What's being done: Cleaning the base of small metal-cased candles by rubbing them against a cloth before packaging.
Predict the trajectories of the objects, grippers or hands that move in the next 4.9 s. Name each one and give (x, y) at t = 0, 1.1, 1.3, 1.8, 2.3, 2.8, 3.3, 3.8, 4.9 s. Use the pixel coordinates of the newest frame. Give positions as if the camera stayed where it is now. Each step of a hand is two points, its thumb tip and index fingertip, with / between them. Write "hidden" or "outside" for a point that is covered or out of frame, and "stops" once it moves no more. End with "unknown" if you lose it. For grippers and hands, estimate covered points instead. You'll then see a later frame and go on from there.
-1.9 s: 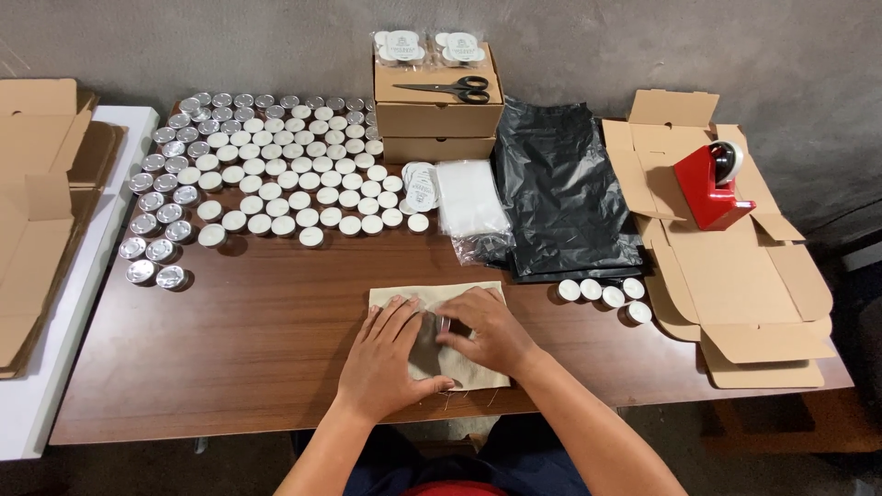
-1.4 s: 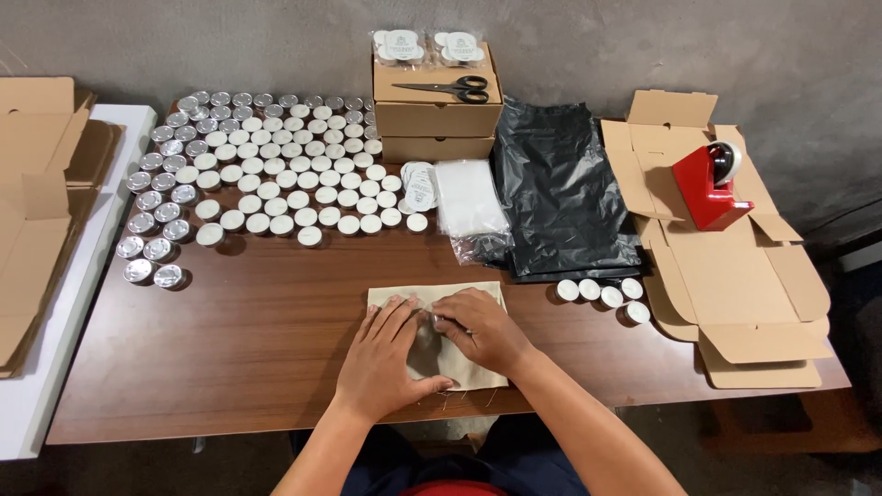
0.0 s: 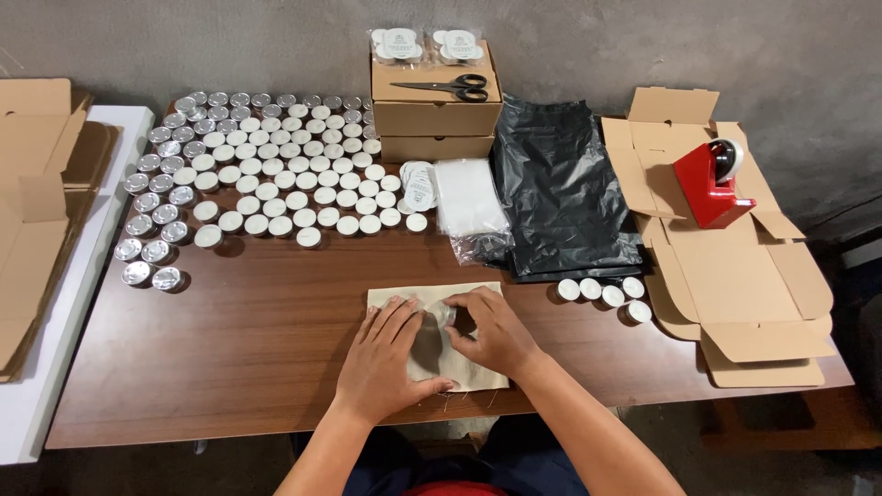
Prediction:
right hand: (446, 325)/(448, 303) (442, 330)/(448, 311) (440, 341)/(447, 309) (451, 324)/(448, 299) (445, 342)/(442, 317) (441, 347)/(446, 326) (447, 326)/(449, 301) (445, 342)/(440, 315) (446, 332)/(446, 305)

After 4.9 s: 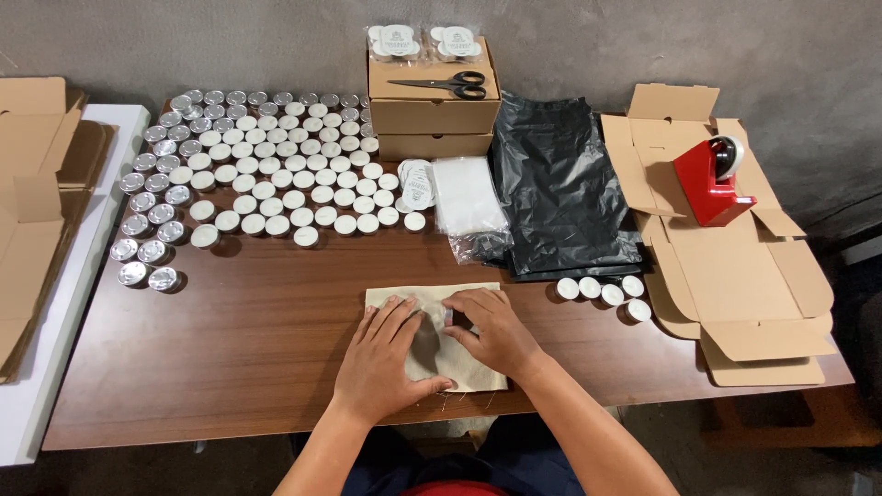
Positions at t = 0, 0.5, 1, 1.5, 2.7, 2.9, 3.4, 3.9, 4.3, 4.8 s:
right hand: (444, 331)/(444, 304) (440, 336)/(435, 316) (443, 331)/(445, 311) (443, 329)/(442, 304) (440, 326)/(438, 309) (443, 333)/(440, 309) (441, 323)/(439, 306) (445, 330)/(444, 306) (443, 347)/(440, 324) (441, 350)/(438, 320)

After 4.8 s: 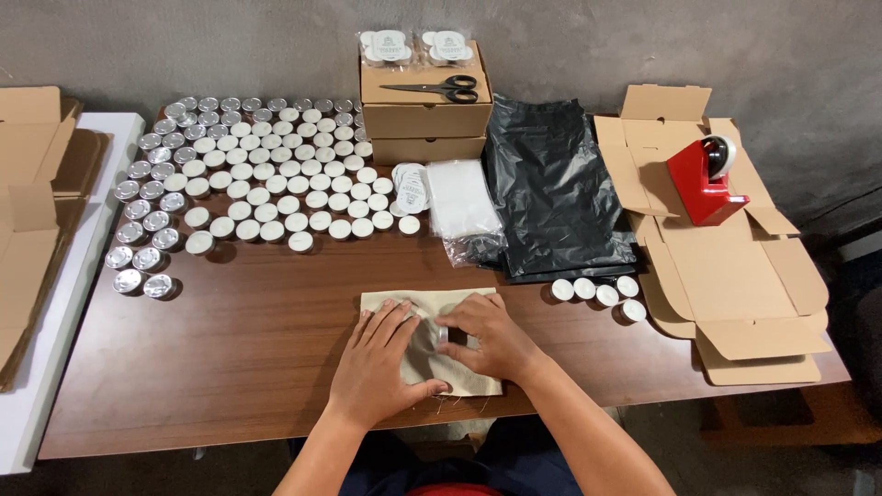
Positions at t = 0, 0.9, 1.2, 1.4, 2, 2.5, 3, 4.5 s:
white tealight candle in metal cup: (442, 335) (445, 320) (445, 326) (446, 334) (445, 334) (443, 324) (445, 324) (608, 325)
right hand: (437, 353)/(433, 323) (440, 334)/(437, 309) (439, 340)/(433, 315) (440, 350)/(436, 328) (438, 351)/(436, 326) (435, 340)/(434, 312) (441, 324)/(441, 314) (601, 333)/(605, 328)

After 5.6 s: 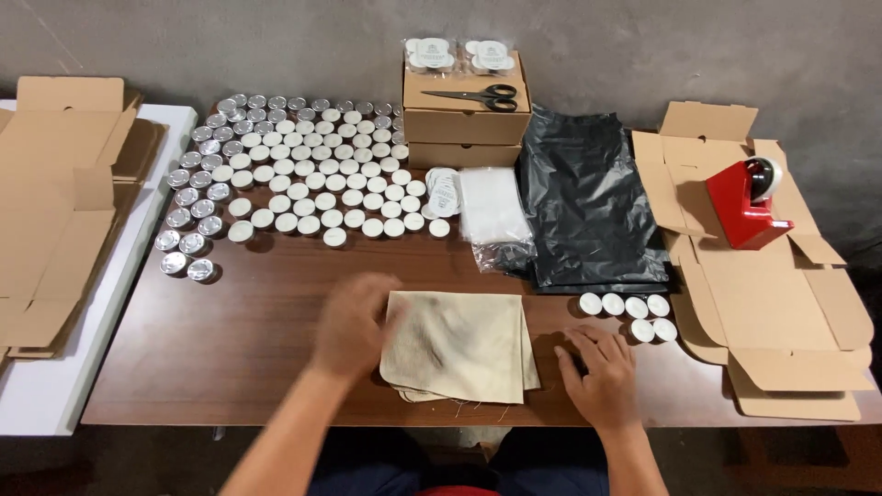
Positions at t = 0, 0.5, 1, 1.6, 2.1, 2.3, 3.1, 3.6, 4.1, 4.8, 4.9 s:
white tealight candle in metal cup: (333, 237) (334, 255) (462, 341) (462, 352) (459, 359) (491, 304) (478, 311) (476, 330) (475, 334) stops
left hand: (405, 304)/(398, 284) (336, 264)/(336, 261) (474, 367)/(457, 310) (475, 380)/(437, 301) (468, 383)/(437, 301) (479, 396)/(437, 298) stops
right hand: (562, 347)/(565, 331) (562, 345)/(566, 327) (524, 355)/(527, 334) (456, 370)/(456, 342) (451, 376)/(452, 353) (485, 315)/(488, 289) (474, 321)/(480, 301) (470, 341)/(473, 323) (468, 345)/(470, 327) (465, 353)/(465, 330) (464, 353)/(462, 329)

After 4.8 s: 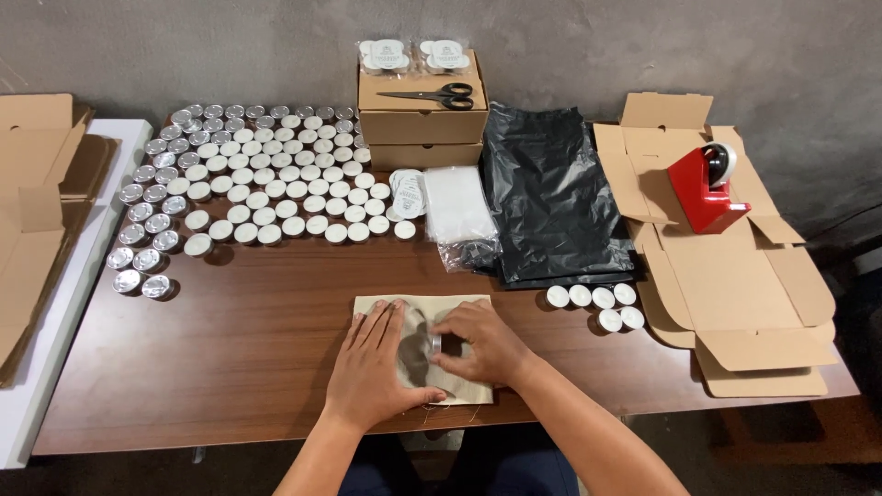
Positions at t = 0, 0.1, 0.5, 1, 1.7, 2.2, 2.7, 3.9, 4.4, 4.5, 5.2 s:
white tealight candle in metal cup: (437, 344) (434, 343) (436, 324) (434, 333) (435, 326) (434, 327) (432, 325) (429, 338) (430, 336) (431, 336) (434, 322)
right hand: (430, 358)/(429, 335) (429, 358)/(427, 334) (431, 339)/(431, 312) (432, 345)/(426, 322) (430, 340)/(430, 317) (430, 344)/(430, 317) (430, 341)/(430, 313) (425, 349)/(429, 328) (426, 351)/(429, 327) (427, 350)/(427, 326) (431, 333)/(433, 314)

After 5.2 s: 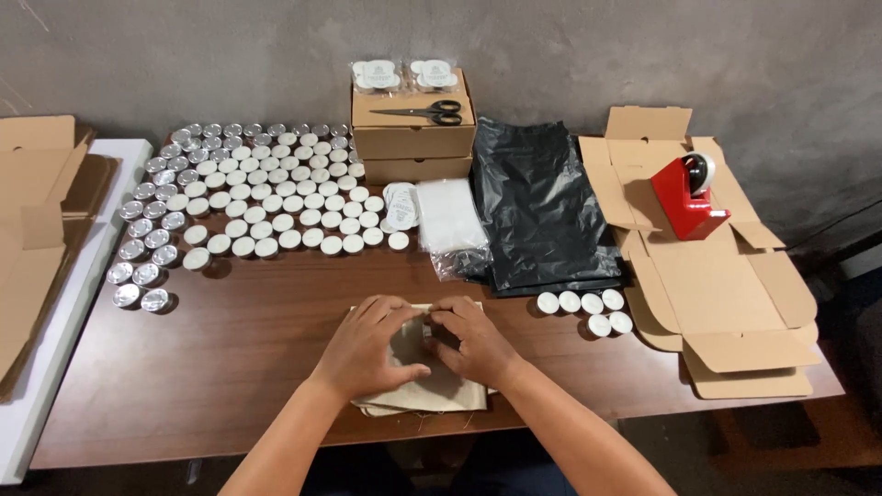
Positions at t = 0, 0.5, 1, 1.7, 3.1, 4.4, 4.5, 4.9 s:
white tealight candle in metal cup: (429, 331) (431, 327) (428, 326) (428, 326) (429, 344) (428, 347) (425, 331) (427, 350)
right hand: (426, 341)/(428, 322) (428, 329)/(426, 320) (425, 335)/(421, 315) (425, 329)/(424, 324) (422, 357)/(424, 335) (421, 357)/(422, 334) (423, 344)/(421, 318) (419, 361)/(421, 341)

